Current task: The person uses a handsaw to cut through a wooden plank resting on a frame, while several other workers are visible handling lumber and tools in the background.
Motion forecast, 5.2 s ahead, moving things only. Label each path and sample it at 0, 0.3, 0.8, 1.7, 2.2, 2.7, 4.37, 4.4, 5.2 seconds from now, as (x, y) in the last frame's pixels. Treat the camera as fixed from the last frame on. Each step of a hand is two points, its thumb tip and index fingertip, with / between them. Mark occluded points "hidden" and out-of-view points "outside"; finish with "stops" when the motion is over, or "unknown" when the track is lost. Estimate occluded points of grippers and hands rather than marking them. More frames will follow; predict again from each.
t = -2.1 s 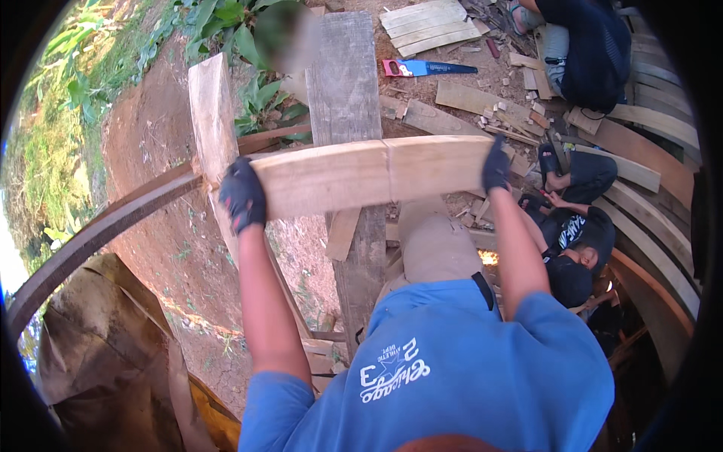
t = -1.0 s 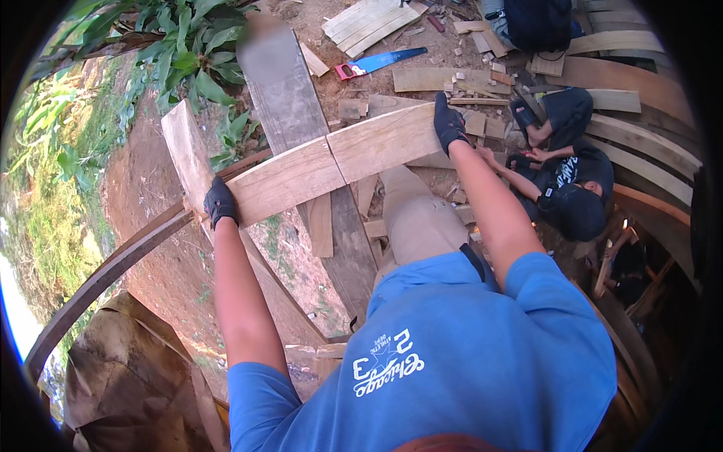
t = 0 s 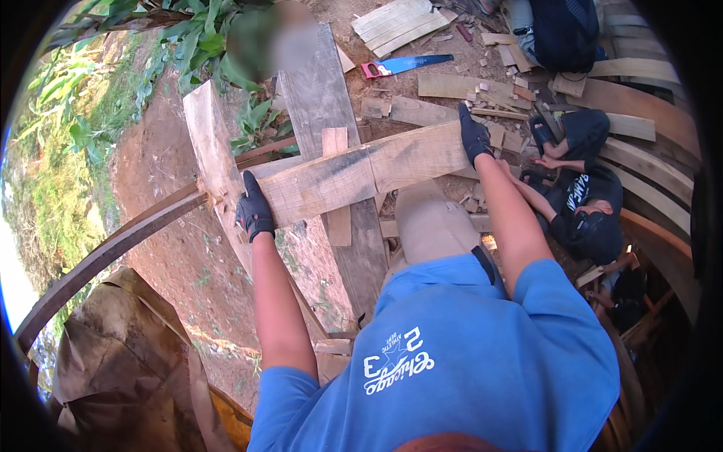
wooden block with dark stain (half of sawn plank): (316, 186) (311, 187) (310, 191) (305, 169) (304, 171) (306, 176) (329, 315) (330, 318) (328, 370)
plain wooden block (half of sawn plank): (419, 156) (429, 158) (435, 158) (411, 145) (410, 146) (405, 154) (354, 179) (354, 179) (329, 285)
left hand: (249, 174)/(249, 200) (238, 176)/(242, 196) (227, 173)/(238, 192) (243, 153)/(244, 173) (243, 156)/(242, 173) (239, 170)/(234, 182) (309, 328)/(311, 307) (310, 331)/(311, 310) (306, 371)/(300, 360)
right hand: (457, 121)/(470, 121) (470, 112)/(470, 125) (492, 103)/(493, 117) (465, 106)/(463, 121) (466, 105)/(464, 120) (450, 122)/(458, 124) (310, 140)/(335, 116) (311, 141)/(334, 116) (343, 385)/(291, 394)

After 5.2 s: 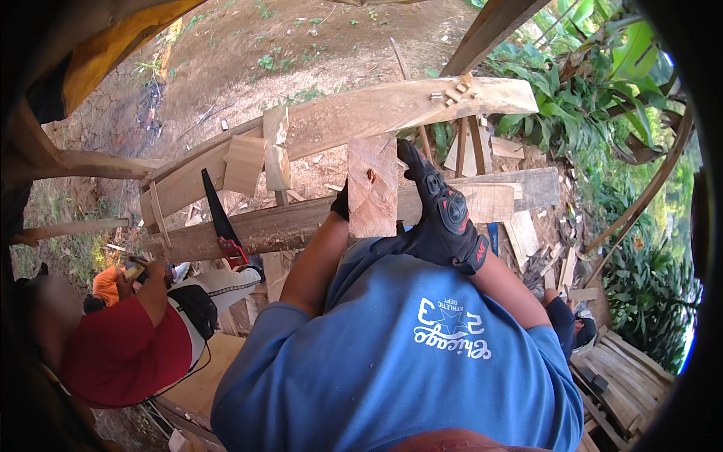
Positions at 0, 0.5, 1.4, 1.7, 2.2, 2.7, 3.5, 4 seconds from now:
wooden block with dark stain (half of sawn plank): (372, 189) (372, 203) (370, 199) (370, 198) (370, 191) (366, 179) (359, 177) (374, 174)
left hand: (366, 159)/(394, 156) (359, 163)/(375, 162) (339, 162)/(364, 166) (353, 174)/(363, 167) (327, 160)/(354, 158) (315, 156)/(346, 151) (336, 157)/(358, 148) (326, 151)/(352, 144)
right hand: (399, 219)/(403, 151) (398, 229)/(401, 165) (392, 237)/(403, 166) (388, 238)/(403, 166) (384, 239)/(408, 161) (388, 225)/(422, 159) (398, 225)/(379, 197) (403, 227)/(403, 182)

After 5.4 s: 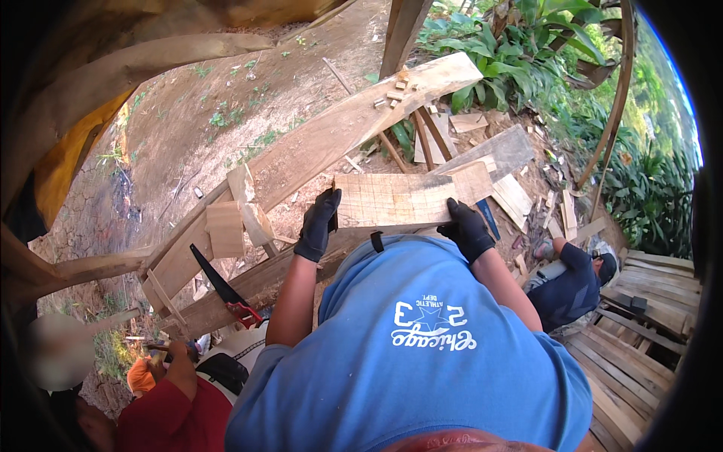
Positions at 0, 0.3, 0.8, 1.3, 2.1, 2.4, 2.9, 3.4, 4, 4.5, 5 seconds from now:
wooden block with dark stain (half of sawn plank): (393, 201) (412, 197) (460, 205) (485, 187) (482, 196) (476, 195) (470, 194) (471, 189) (412, 187) (313, 207) (309, 210)
left hand: (333, 197)/(339, 189) (386, 201)/(363, 167) (461, 228)/(468, 178) (484, 198)/(485, 155) (483, 207)/(485, 165) (480, 206)/(477, 162) (473, 199)/(466, 155) (476, 195)/(465, 152) (403, 194)/(367, 183) (300, 236)/(307, 229) (318, 231)/(322, 231)
right hand: (449, 200)/(443, 204) (462, 206)/(456, 204) (471, 203)/(459, 200) (480, 257)/(479, 255) (465, 311)/(467, 311) (483, 290)/(479, 291) (469, 289)/(462, 294) (479, 281)/(473, 286) (482, 290)/(484, 286) (485, 267)/(487, 263) (476, 254)/(477, 253)

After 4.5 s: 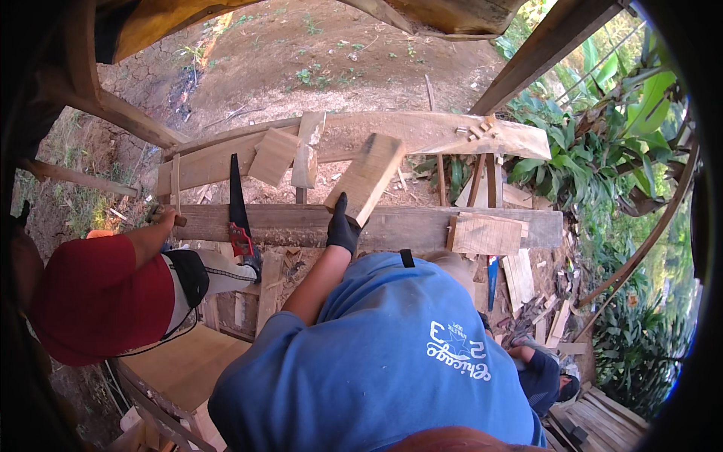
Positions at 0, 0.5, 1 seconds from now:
left hand: (342, 195)/(348, 196) (357, 202)/(358, 206) (364, 208)/(376, 229)
right hand: (471, 322)/(474, 320) (471, 306)/(472, 306) (480, 326)/(481, 326)

